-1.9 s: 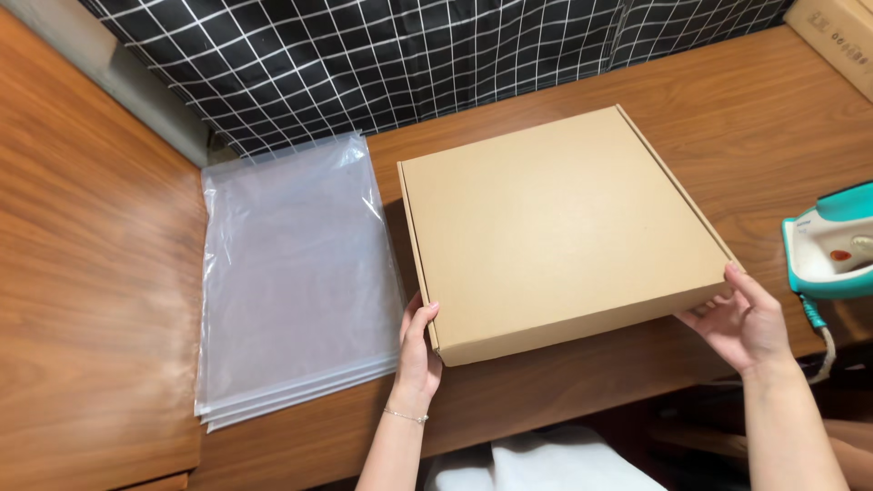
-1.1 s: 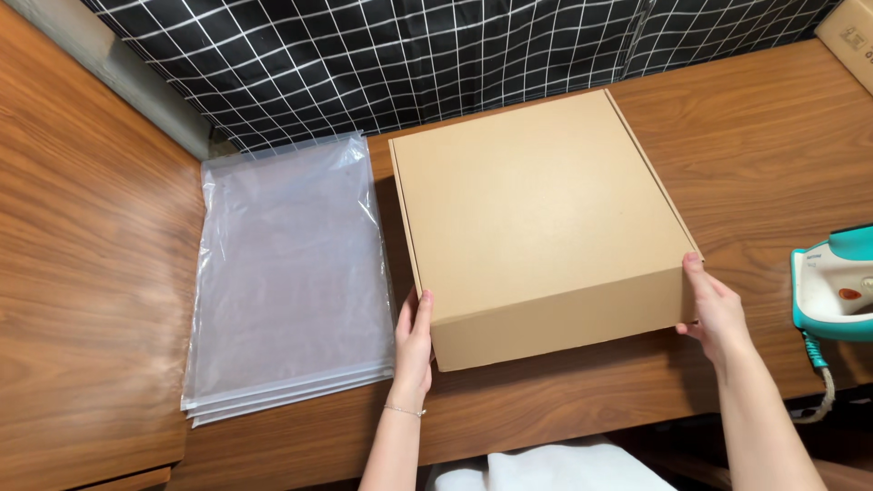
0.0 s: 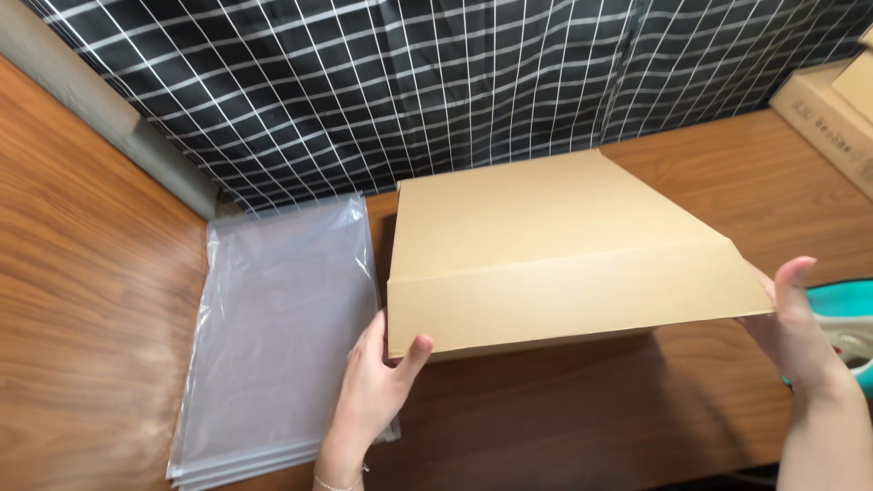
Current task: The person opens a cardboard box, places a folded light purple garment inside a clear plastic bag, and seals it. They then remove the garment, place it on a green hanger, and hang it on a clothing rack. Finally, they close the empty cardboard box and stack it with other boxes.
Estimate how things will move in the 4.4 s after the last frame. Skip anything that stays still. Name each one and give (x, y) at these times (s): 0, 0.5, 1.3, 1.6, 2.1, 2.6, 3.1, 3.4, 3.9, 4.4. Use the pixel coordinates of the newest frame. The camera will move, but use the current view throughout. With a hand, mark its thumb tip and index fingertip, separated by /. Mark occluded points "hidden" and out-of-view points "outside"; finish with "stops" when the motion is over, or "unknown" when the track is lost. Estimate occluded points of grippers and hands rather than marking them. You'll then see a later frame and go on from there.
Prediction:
brown cardboard mailer box: (552, 259) (550, 215) (506, 174) (514, 199) stops
clear plastic zip bag: hidden (531, 295) (531, 295) (531, 295) (541, 296) (545, 288) (437, 298) (316, 317) (288, 267) (277, 257)
folded light purple garment: hidden (528, 289) (528, 289) (528, 289) (536, 292) (539, 286) (419, 297) (299, 313) (277, 263) (263, 255)
left hand: (429, 333)/(420, 314) (413, 210)/(412, 226) (393, 193)/(395, 201) (411, 205)/(382, 217) (486, 297)/(443, 280) (469, 281)/(441, 264) (321, 301)/(295, 279) (201, 318)/(180, 301) (204, 271)/(170, 256) (195, 267)/(147, 244)
right hand: (813, 247)/(704, 245) (840, 150)/(746, 119) (609, 168)/(616, 165) (607, 170)/(630, 154) (600, 270)/(620, 239) (610, 266)/(617, 233) (516, 266)/(526, 225) (385, 294)/(393, 259) (345, 247)/(342, 222) (332, 240)/(366, 207)

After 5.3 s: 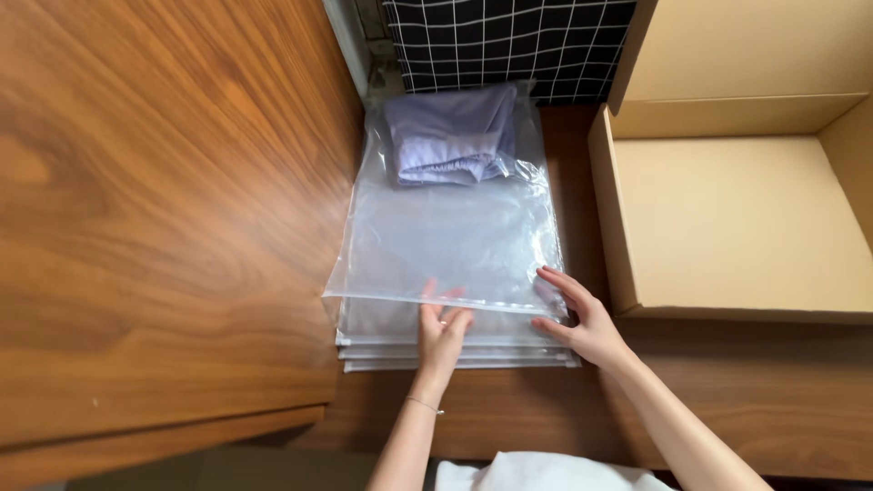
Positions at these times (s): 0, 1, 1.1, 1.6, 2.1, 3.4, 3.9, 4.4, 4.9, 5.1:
clear plastic zip bag: (453, 205) (458, 229) (456, 228) (452, 224) (452, 218) stops
left hand: (470, 313)/(429, 284) (573, 324)/(570, 332) (571, 325)/(568, 332) (560, 327)/(561, 333) (555, 322)/(551, 328) (453, 319)/(460, 328) (472, 316)/(484, 326) (424, 316)/(431, 313) (355, 320)/(362, 318) (372, 321)/(375, 319)
right hand: (531, 324)/(539, 272) (560, 311)/(555, 300) (559, 312)/(555, 300) (558, 314)/(558, 303) (553, 314)/(554, 335) (571, 314)/(577, 342) (574, 309)/(585, 341) stops

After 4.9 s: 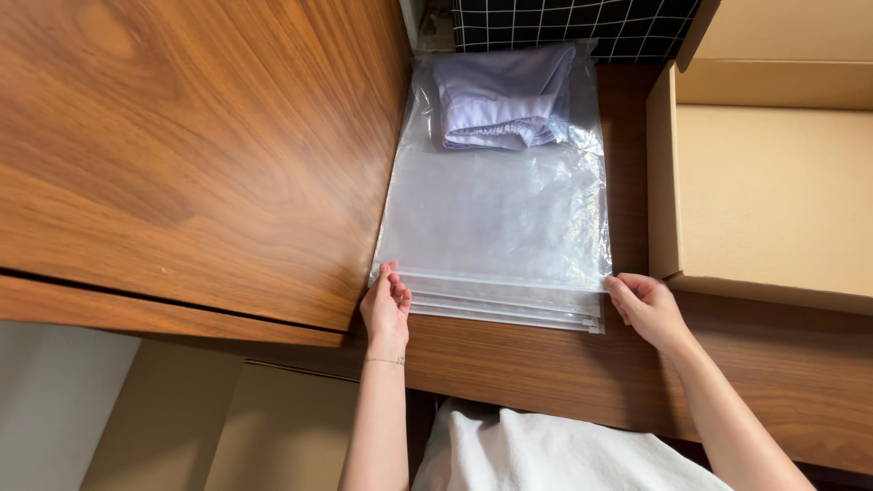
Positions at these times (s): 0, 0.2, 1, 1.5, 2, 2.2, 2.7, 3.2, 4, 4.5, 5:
clear plastic zip bag: (498, 173) (497, 174) (499, 175) (500, 176) (494, 177) (493, 170) (498, 182) (492, 224) (492, 219) (503, 198) (501, 195)
folded light purple garment: (503, 98) (503, 98) (503, 98) (503, 98) (503, 98) (503, 98) (503, 97) (508, 161) (486, 229) (499, 195) (494, 264)
left hand: (386, 264)/(393, 264) (402, 266)/(405, 265) (436, 270)/(437, 277) (446, 274)/(471, 290) (489, 161)/(500, 170) (490, 132)/(494, 143) (496, 124)/(491, 141) (492, 179)/(490, 183) (465, 249)/(473, 249) (488, 203)/(490, 202) (472, 287)/(462, 278)
right hand: (609, 279)/(620, 312) (609, 279)/(620, 312) (508, 292)/(506, 264) (524, 261)/(523, 254) (522, 246)/(522, 245) (523, 247)/(525, 250) (556, 132)/(559, 126) (530, 115)/(541, 133) (516, 135)/(513, 115) (541, 166)/(537, 155) (508, 188)/(509, 166)

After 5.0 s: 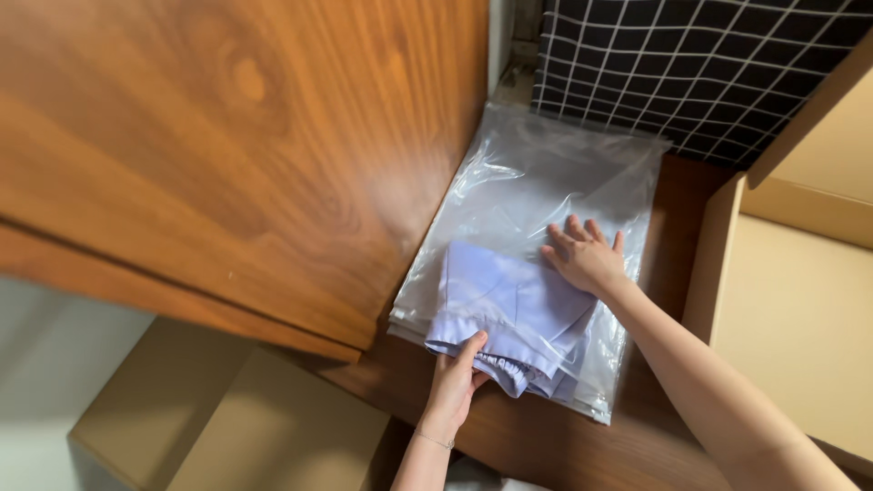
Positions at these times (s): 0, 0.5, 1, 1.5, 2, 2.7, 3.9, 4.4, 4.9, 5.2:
folded light purple garment: (511, 316) (473, 395) (430, 383) (520, 295) (540, 258) (551, 244) stops
left hand: (484, 336)/(477, 323) (420, 399)/(428, 400) (341, 408)/(368, 384) (462, 296)/(477, 294) (514, 255)/(500, 265) (476, 218)/(465, 193) (481, 227)/(471, 201) (477, 232)/(467, 200) (476, 227)/(469, 201) (452, 289)/(453, 272)
right hand: (543, 248)/(549, 226) (542, 254)/(549, 225) (543, 262)/(541, 228) (597, 252)/(557, 267) (618, 230)/(639, 226) (491, 179)/(491, 159) (523, 152)/(526, 127) (591, 159)/(598, 139) (584, 173)/(586, 154) (498, 307)/(490, 298)

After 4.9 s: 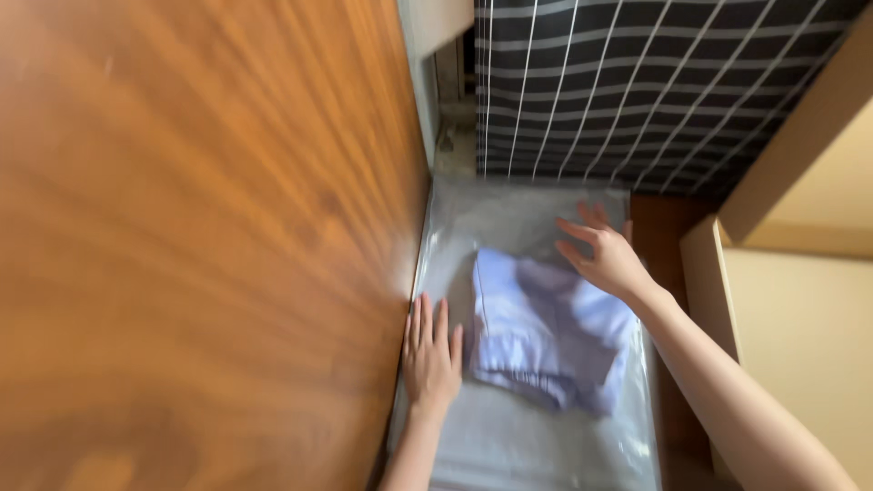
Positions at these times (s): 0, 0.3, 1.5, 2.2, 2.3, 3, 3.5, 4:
left hand: (459, 329)/(444, 300) (453, 412)/(448, 388) (397, 448)/(409, 467) (398, 443)/(412, 460) (398, 443)/(409, 462) (396, 448)/(406, 461) (395, 450)/(405, 463) (457, 453)/(469, 461)
right hand: (559, 246)/(554, 222) (523, 458)/(511, 449) (417, 477)/(403, 464) (411, 473)/(412, 474) (419, 471)/(421, 471) (509, 474)/(511, 478) (578, 482)/(584, 489) (569, 489)/(567, 490)

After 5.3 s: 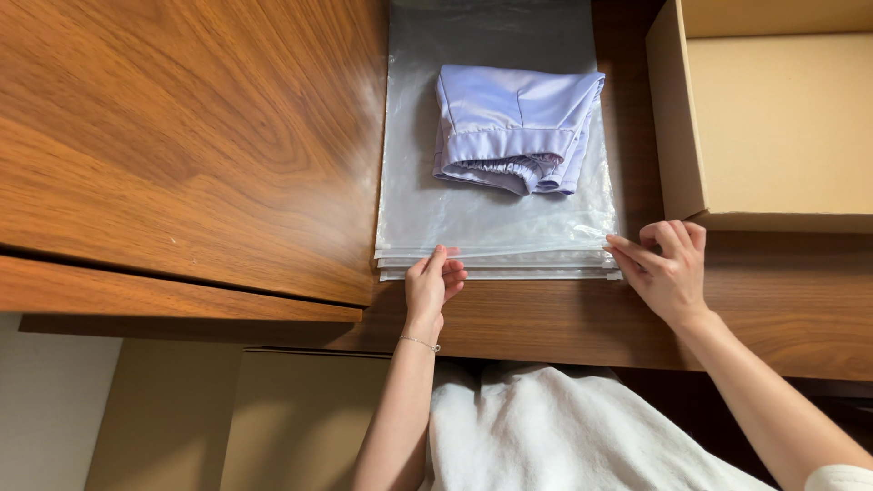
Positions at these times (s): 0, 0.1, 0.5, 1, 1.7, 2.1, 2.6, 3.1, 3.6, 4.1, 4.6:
folded light purple garment: (516, 130) (516, 130) (516, 130) (516, 130) (516, 130) (518, 129) (528, 110) (685, 130) outside outside outside
left hand: (442, 246)/(458, 255) (444, 246)/(458, 257) (439, 254)/(460, 270) (443, 257)/(459, 266) (427, 200)/(438, 202) (463, 130)/(437, 134) (493, 122)/(456, 117) (592, 156)/(578, 134) (825, 348)/(791, 293) outside outside
right hand: (618, 242)/(615, 245) (620, 242)/(618, 247) (617, 257)/(620, 232) (616, 254)/(614, 252) (627, 215)/(624, 200) (584, 148)/(595, 150) (582, 139)/(597, 129) (745, 213)/(792, 174) outside outside outside

